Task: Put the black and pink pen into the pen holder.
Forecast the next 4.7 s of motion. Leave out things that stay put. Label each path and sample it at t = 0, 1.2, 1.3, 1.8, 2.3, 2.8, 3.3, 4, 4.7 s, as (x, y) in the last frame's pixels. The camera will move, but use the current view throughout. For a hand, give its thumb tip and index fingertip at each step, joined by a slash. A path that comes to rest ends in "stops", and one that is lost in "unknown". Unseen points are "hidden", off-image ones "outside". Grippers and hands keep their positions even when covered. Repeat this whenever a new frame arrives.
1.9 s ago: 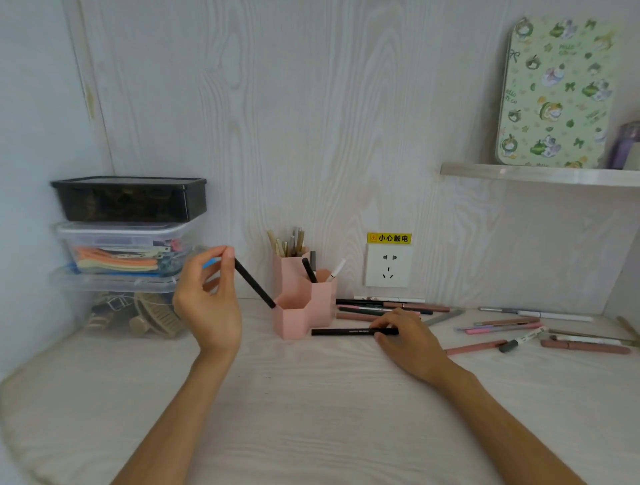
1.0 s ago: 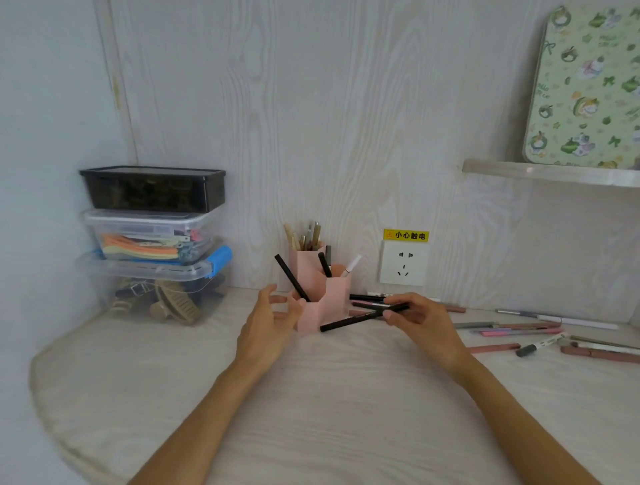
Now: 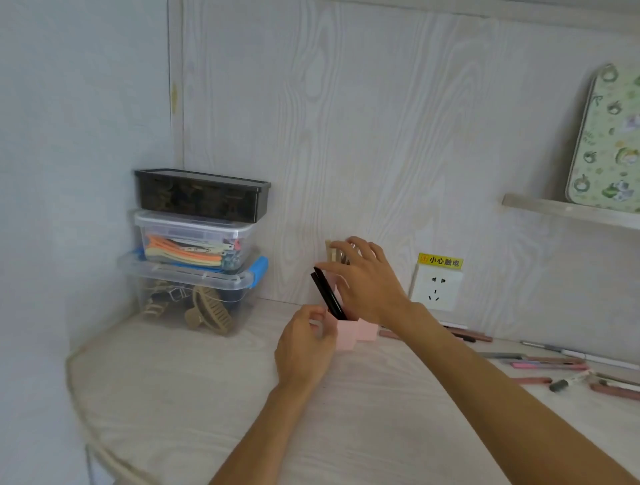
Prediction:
black pen: (331, 293) (312, 290) stops
rose pink pen: (388, 334) (418, 351) (408, 353) (392, 334) (331, 272) (353, 291) (341, 289) stops
slim coral pencil: (530, 380) (455, 363) (456, 362) (467, 367) (438, 360) (443, 347) (443, 294) (338, 237) (344, 263)
silver-grey pen: (500, 355) (465, 356) (453, 358) (422, 347) stops
pink hexagonal pen holder: (350, 325) (368, 309) (368, 309) (368, 309) (368, 309) (373, 311) (360, 308) (336, 302) (347, 300)
left hand: (332, 314)/(327, 310) (407, 349)/(420, 331) (399, 347)/(405, 334) (398, 323)/(397, 308) (329, 269)/(314, 257) (370, 313)/(364, 283) (351, 322)/(343, 324) (328, 324)/(335, 313) (342, 331)/(345, 322)
right hand: (341, 279)/(324, 270) (462, 363)/(451, 342) (445, 363)/(444, 350) (433, 364)/(427, 357) (402, 350)/(399, 347) (411, 330)/(406, 323) (477, 293)/(477, 288) (344, 226)/(344, 210) (440, 336)/(434, 325)

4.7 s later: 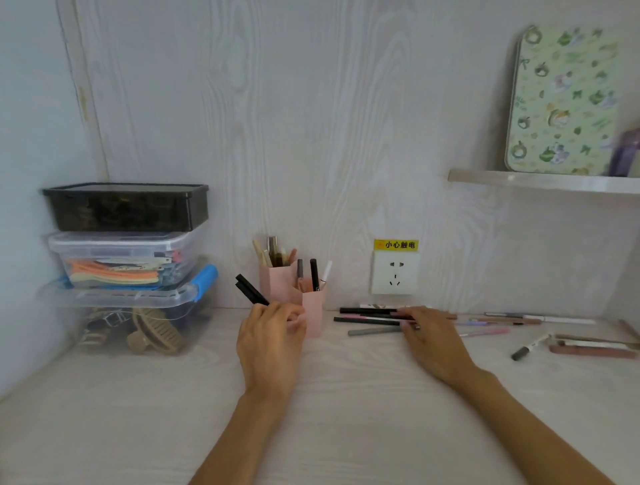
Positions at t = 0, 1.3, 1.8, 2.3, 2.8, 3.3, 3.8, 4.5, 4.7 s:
dark green pencil: (368, 321) (353, 328) (265, 280) (281, 254) (290, 262) (291, 260) hidden hidden hidden
pink and silver pen: (360, 316) (360, 316) (349, 345) (359, 347) (369, 344) (376, 341) (400, 257) (285, 256) (281, 256)
pink hexagonal pen holder: (295, 299) (316, 314) (316, 314) (316, 314) (316, 314) (316, 314) (299, 313) (289, 310) (292, 309)
left hand: (300, 330)/(301, 321) (326, 313)/(327, 309) (231, 266)/(216, 258) (280, 234)/(272, 232) (286, 248)/(289, 246) (289, 282)/(268, 258) (299, 330)/(249, 293) (293, 326)/(258, 299) (298, 332)/(277, 311)
right hand: (403, 320)/(397, 309) (383, 337)/(369, 321) (351, 337)/(343, 335) (362, 345)/(345, 342) (360, 342)/(351, 337) (361, 341)/(355, 336) (414, 235)/(429, 215) (285, 251)/(284, 242) (326, 255)/(321, 231)

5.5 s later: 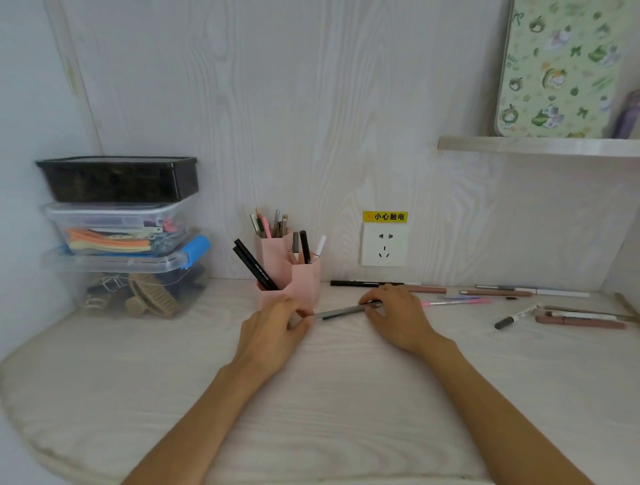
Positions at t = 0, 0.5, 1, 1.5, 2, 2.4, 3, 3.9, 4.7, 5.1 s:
silver-grey pen: (342, 311) (226, 227) (300, 243) (299, 252) stops
slim dark navy pencil: (352, 311) (343, 309) (346, 310) (346, 304) (319, 214) (259, 218) (257, 226) hidden hidden hidden
black pen with white lettering: (366, 284) (366, 284) (366, 284) (366, 284) (366, 284) (366, 284) (366, 284) (367, 294) (332, 297) (245, 254)
slim white pen: (390, 283) (390, 283) (390, 283) (390, 283) hidden hidden hidden (368, 285) (345, 310) (340, 301)
rose-brown pen: (422, 289) (422, 289) (422, 289) (422, 289) (422, 289) (422, 289) (422, 289) (427, 282) (410, 295) (410, 295)
left hand: (313, 314)/(314, 311) (176, 217)/(178, 207) (293, 232)/(297, 232) (282, 274)/(253, 248) (285, 291)/(259, 281) (284, 292)/(258, 282) (286, 292)/(259, 281) (357, 295)/(349, 273) (320, 295)/(317, 275) (219, 242)/(189, 234)
right hand: (367, 304)/(360, 299) (360, 307)/(349, 303) (360, 306)/(349, 302) (351, 304)/(349, 304) (341, 219)/(339, 218) (293, 199)/(277, 214) (284, 215)/(277, 202) (385, 294)/(379, 285) (358, 304)/(353, 296) (352, 297)/(349, 296)

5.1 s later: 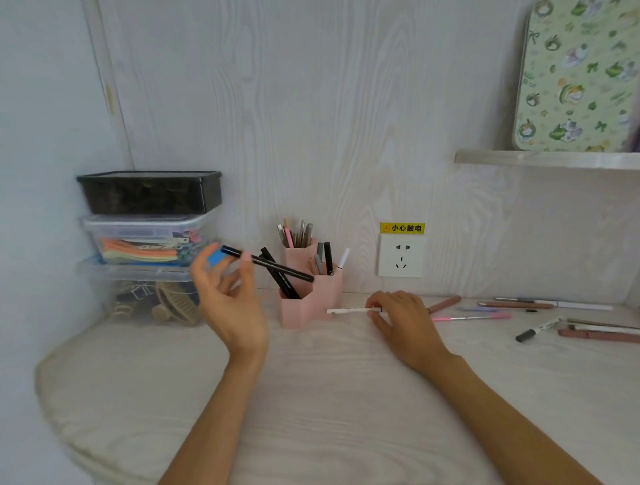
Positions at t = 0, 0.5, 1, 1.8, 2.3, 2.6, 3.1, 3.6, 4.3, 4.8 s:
black pen with white lettering: (268, 264) (283, 271) (288, 270) stops
slim white pen: (358, 311) (364, 296) (367, 276) (295, 251) (324, 251) stops
pink and silver pen: (471, 318) (471, 318) (471, 318) (471, 318) (471, 318) (459, 316) (387, 328) (384, 312) (265, 219) (306, 235)
thin purple brush: (478, 309) (478, 309) (478, 309) hidden hidden (478, 310) (399, 317) (403, 323) (393, 312) (396, 313)
rose-brown pen: (442, 304) (442, 304) (442, 304) (442, 304) (442, 304) (442, 304) (415, 304) (411, 300) stops
left hand: (246, 253)/(218, 246) (283, 270)/(264, 243) (269, 285)/(241, 269) (289, 291)/(276, 292) (310, 305)/(306, 302) (368, 321)/(369, 303) (388, 315)/(369, 297) (363, 303)/(363, 302) (219, 200)/(210, 199) (301, 237)/(307, 225)
right hand: (370, 308)/(368, 307) (370, 300)/(367, 297) (383, 280)/(385, 273) (330, 234)/(308, 236) (450, 300)/(441, 292) (440, 322)/(422, 305) (410, 329)/(388, 310) (411, 320)/(388, 313) (373, 316)/(369, 313) (372, 313)/(368, 311)

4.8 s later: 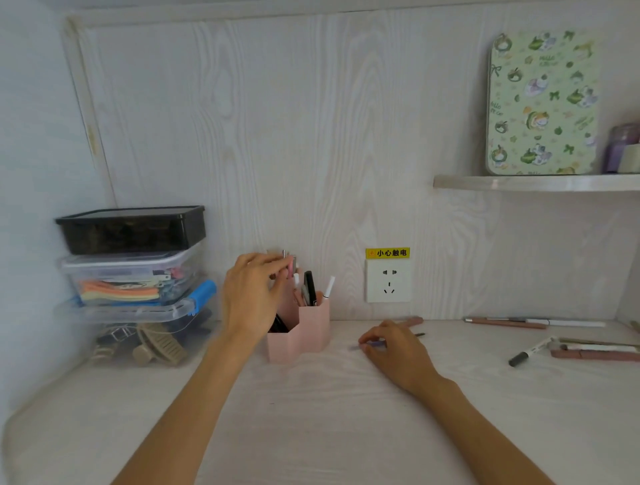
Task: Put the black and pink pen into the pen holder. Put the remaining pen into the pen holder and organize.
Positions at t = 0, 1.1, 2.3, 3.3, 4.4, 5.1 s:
pink and silver pen: (290, 266) (315, 271) stops
thin purple brush: (385, 342) (409, 272) hidden hidden hidden hidden
rose-brown pen: (406, 323) (406, 323) (386, 331) (339, 323) (321, 289) (328, 296)
thick dusty rose pen: (595, 355) (595, 355) (595, 355) (595, 355) (595, 355) (565, 355)
pink hexagonal pen holder: (298, 323) (321, 321) (317, 320) (322, 322) stops
left hand: (284, 269)/(290, 256) (313, 327)/(292, 322) (316, 332)/(283, 346) (323, 321)/(326, 304) (317, 284)/(322, 278) (486, 349)/(475, 323)
right hand: (362, 343)/(358, 340) (437, 271)/(443, 267) (396, 323)/(387, 308) (355, 332)/(342, 324) (351, 365)/(354, 344) (561, 346)/(561, 325)

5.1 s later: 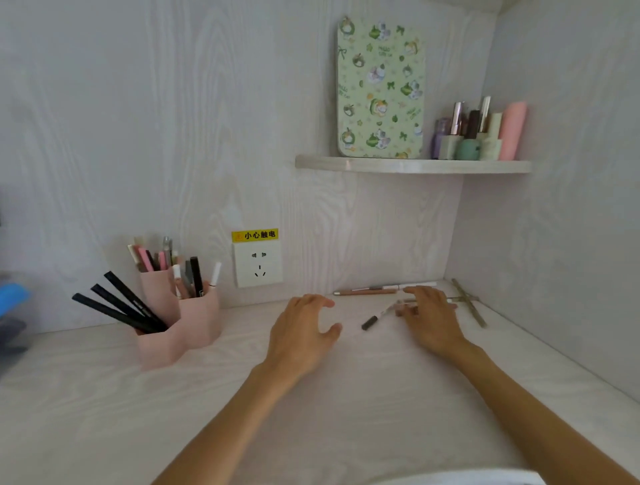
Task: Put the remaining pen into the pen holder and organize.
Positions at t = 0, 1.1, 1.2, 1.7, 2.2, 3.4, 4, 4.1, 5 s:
white pen with dark cap: (380, 316) (326, 313) (304, 318) (241, 346) (230, 345) (228, 335) (221, 330) (220, 329) hidden
thick dusty rose pen: (410, 311) (341, 331) (322, 334) (290, 347) (290, 347) (290, 347) (290, 347) (290, 347) (260, 351)
white pen with printed text: hidden (340, 323) (320, 326) (294, 333) (294, 333) (294, 333) (294, 333) (294, 333) (285, 339)
slim gold pencil: (469, 302) (372, 290) (350, 294) (317, 314) (297, 297) (141, 240) hidden hidden hidden
gold pen: (445, 299) (345, 316) (327, 318) (283, 329) stops
tan pencil with silver tip: (365, 292) (340, 305) (322, 309) (267, 308) (267, 308) (267, 308) (267, 308) (267, 308) (281, 302)
left hand: (341, 318)/(334, 295) (340, 324)/(326, 299) (324, 331)/(304, 304) (240, 357)/(230, 347) (225, 349)/(214, 346) (222, 344)/(233, 327) (225, 347)/(231, 324) (223, 344)/(232, 325) (282, 322)/(280, 312)
right hand: (403, 304)/(405, 287) (357, 307)/(360, 302) (337, 311)/(338, 308) (333, 331)/(323, 305) (309, 298)/(312, 297) (152, 234)/(152, 215) (150, 226)/(159, 211) (176, 198)/(180, 195) (270, 351)/(276, 335)

